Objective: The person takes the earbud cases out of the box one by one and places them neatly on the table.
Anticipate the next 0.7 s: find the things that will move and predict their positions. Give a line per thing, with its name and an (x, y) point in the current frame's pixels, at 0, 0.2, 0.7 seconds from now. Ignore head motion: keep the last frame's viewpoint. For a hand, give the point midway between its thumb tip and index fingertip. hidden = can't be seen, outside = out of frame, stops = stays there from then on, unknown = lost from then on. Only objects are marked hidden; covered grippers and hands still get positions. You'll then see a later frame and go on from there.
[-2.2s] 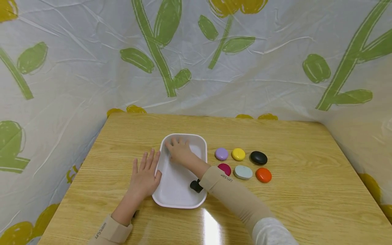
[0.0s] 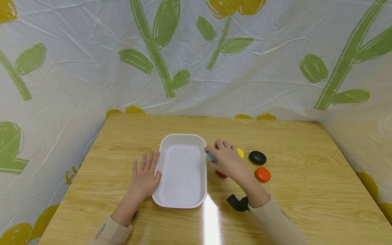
blue earbud case: (212, 157) (219, 167) hidden
right hand: (213, 158) (221, 168) unknown

